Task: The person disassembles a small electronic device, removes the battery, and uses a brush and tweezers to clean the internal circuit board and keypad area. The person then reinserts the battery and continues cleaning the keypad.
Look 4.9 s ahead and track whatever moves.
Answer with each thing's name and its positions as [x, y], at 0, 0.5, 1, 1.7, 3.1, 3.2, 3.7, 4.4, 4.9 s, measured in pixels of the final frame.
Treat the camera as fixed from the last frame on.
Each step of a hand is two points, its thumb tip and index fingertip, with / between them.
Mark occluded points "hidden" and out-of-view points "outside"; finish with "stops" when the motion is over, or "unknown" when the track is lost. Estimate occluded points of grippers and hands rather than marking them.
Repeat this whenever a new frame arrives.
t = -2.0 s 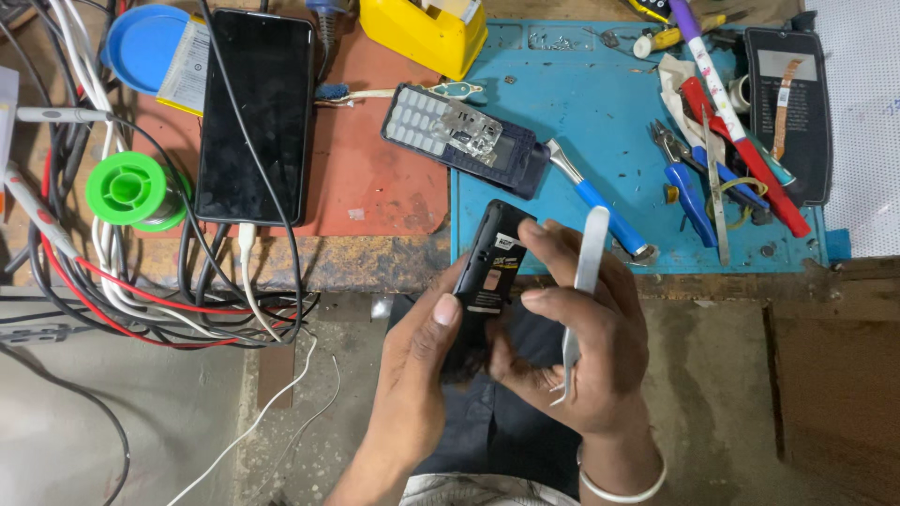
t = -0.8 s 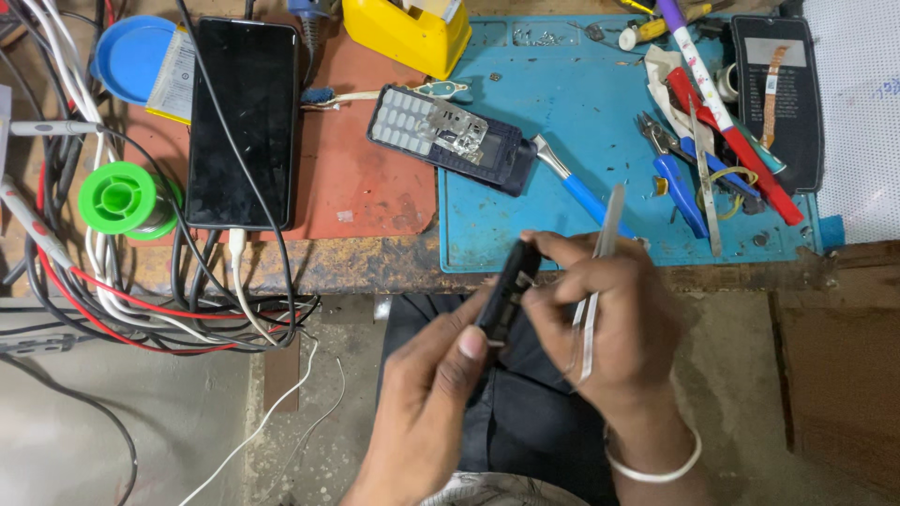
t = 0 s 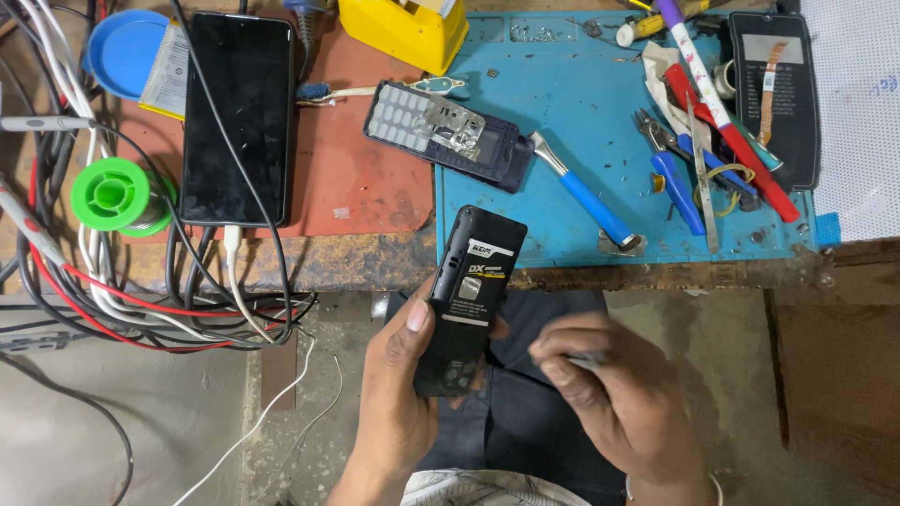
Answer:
black keypad phone body: [470, 301] [468, 301] [466, 305] [472, 308] [488, 320] [489, 321] [491, 318] [458, 253] [454, 252]
curved metal tweezers: [588, 360] [531, 355] [531, 351] [537, 358] [588, 343] [586, 334] [743, 312] [681, 210] [567, 207]
black phone battery: [478, 281] [478, 283] [474, 286] [478, 282] [496, 298] [502, 303] [619, 256] [596, 173] [596, 173]
left hand: [413, 305]/[472, 270] [411, 312]/[466, 270] [410, 314]/[462, 268] [414, 318]/[472, 275] [430, 324]/[483, 283] [435, 329]/[491, 285] [460, 336]/[483, 280] [464, 298]/[417, 186] [468, 289]/[423, 217]
right hand: [548, 354]/[551, 321] [524, 357]/[526, 347] [526, 359]/[526, 359] [517, 358]/[546, 344] [507, 369]/[603, 322] [504, 364]/[595, 308] [668, 256]/[665, 242] [660, 217]/[654, 194] [552, 214]/[587, 200]

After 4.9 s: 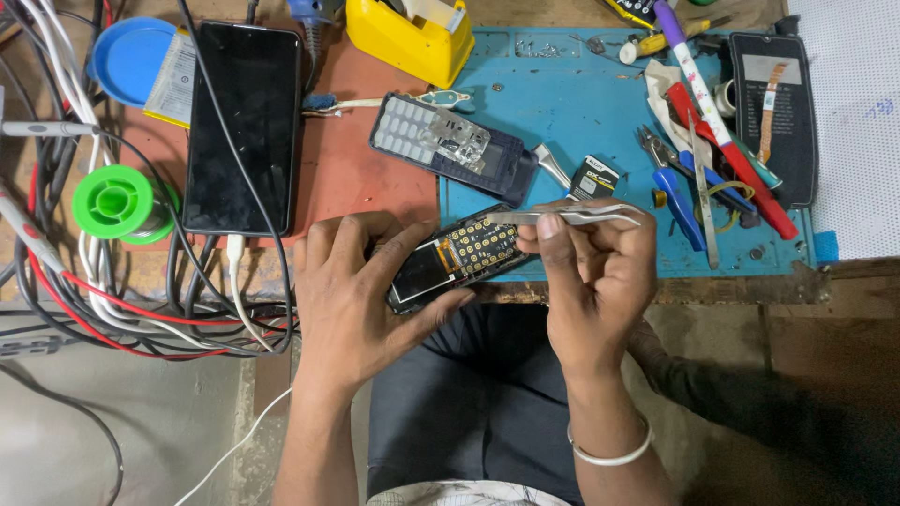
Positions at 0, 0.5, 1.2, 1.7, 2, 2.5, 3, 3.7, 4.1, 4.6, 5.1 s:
curved metal tweezers: [565, 216] [558, 220] [554, 241] [550, 242] [540, 252] [533, 254] [540, 249] [573, 247] [554, 251] stops
right hand: [550, 223]/[584, 210] [526, 224]/[561, 213] [514, 239]/[558, 233] [514, 240]/[554, 233] [500, 248]/[538, 241] [501, 250]/[541, 239] [501, 250]/[537, 244] [542, 242]/[579, 237] [528, 245]/[566, 238] [530, 249]/[570, 238] [524, 251]/[563, 248]

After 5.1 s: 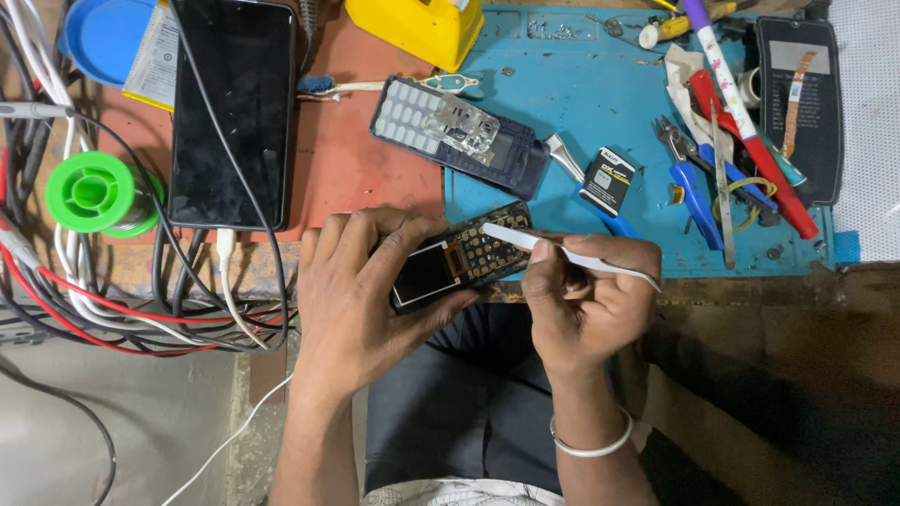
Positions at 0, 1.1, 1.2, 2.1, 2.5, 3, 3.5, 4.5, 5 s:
curved metal tweezers: [571, 254] [552, 265] [569, 260] [571, 263] [573, 262] [587, 260] [571, 263] [581, 262] [565, 268]
right hand: [535, 251]/[577, 249] [534, 251]/[572, 249] [532, 252]/[571, 247] [552, 248]/[593, 250] [556, 246]/[598, 247] [550, 250]/[595, 249] [541, 254]/[584, 252] [545, 251]/[589, 250] [531, 258]/[578, 254]

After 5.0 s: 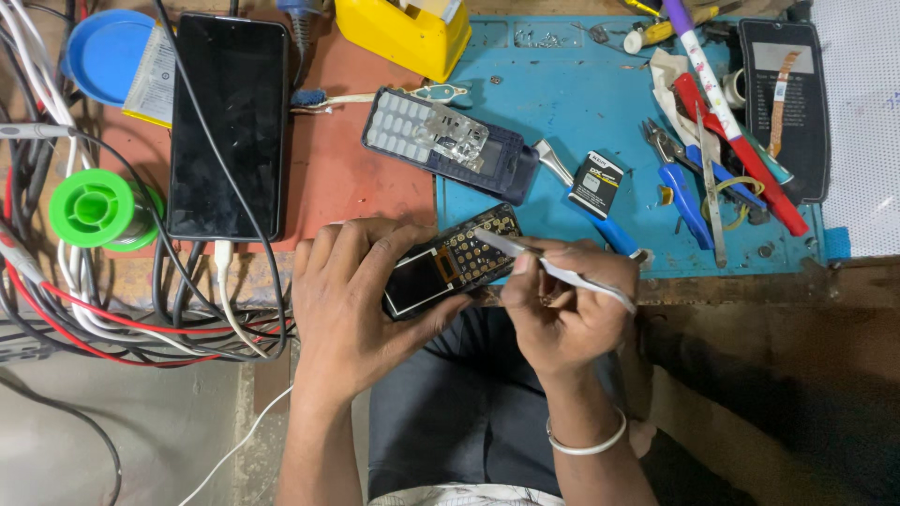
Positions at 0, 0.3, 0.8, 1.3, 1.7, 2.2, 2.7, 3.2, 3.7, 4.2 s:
curved metal tweezers: [554, 267] [563, 266] [570, 259] [553, 264] [560, 265] [570, 260] [577, 261] [574, 266] [568, 288] [545, 310]
left hand: [466, 303]/[419, 232] [465, 300]/[421, 232] [466, 298]/[422, 227] [465, 287]/[431, 217] [467, 292]/[432, 217] [470, 293]/[432, 220] stops
right hand: [521, 258]/[567, 252] [532, 252]/[576, 248] [532, 251]/[573, 248] [517, 258]/[566, 246] [522, 251]/[569, 246] [531, 252]/[578, 243] [531, 255]/[579, 249] [545, 250]/[593, 249] [536, 265]/[584, 269] [506, 285]/[547, 289]

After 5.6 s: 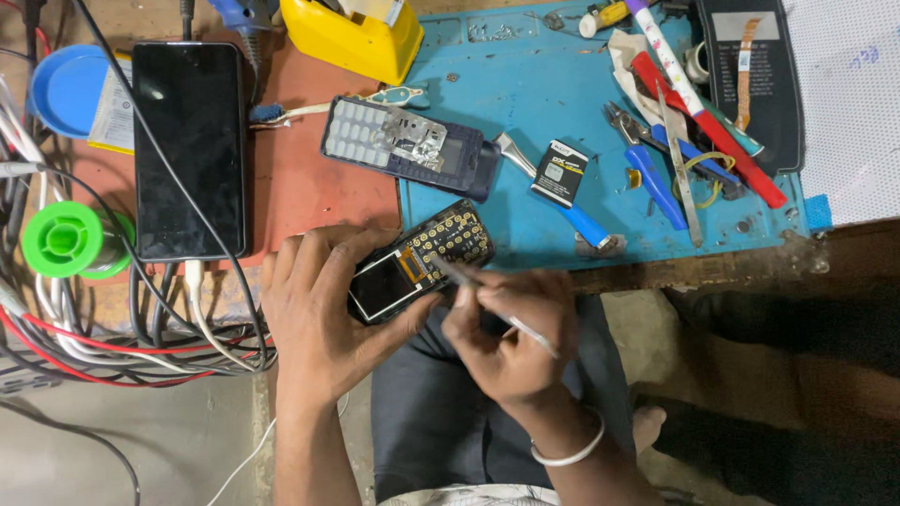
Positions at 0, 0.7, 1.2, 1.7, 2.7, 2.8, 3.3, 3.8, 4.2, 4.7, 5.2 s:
curved metal tweezers: [496, 306] [513, 293] [322, 333] [535, 314] [533, 306] [527, 307] [519, 317] [515, 313] [476, 339] [505, 320] [517, 311]
left hand: [432, 298]/[380, 235] [429, 300]/[379, 237] [399, 294]/[381, 240] [430, 297]/[377, 237] stops
right hand: [475, 281]/[509, 285] [485, 274]/[516, 276] [325, 347]/[326, 317] [495, 290]/[529, 295] [494, 277]/[520, 284] [490, 282]/[513, 286] [479, 294]/[504, 291] [486, 292]/[514, 301] [455, 307]/[481, 309] [468, 295]/[495, 300] [478, 288]/[508, 298]

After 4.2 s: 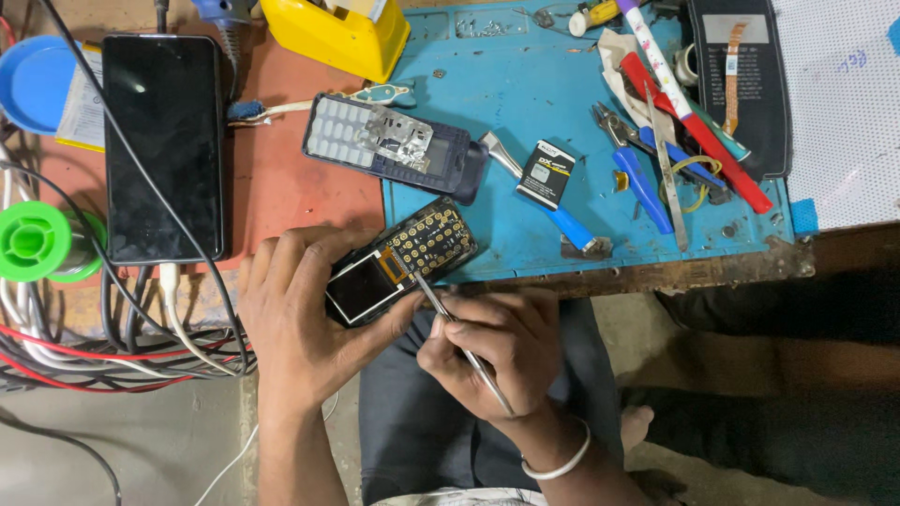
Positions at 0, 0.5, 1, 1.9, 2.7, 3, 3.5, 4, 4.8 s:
curved metal tweezers: [464, 344] [495, 324] [507, 314] [505, 314] [475, 335] [474, 334] [482, 335] [509, 321] [498, 319]
right hand: [443, 310]/[469, 314] [457, 298]/[484, 304] [467, 291]/[498, 302] [464, 290]/[491, 300] [430, 326]/[474, 322] [425, 326]/[473, 319] [434, 325]/[479, 318] [478, 291]/[504, 301] [472, 289]/[497, 299]

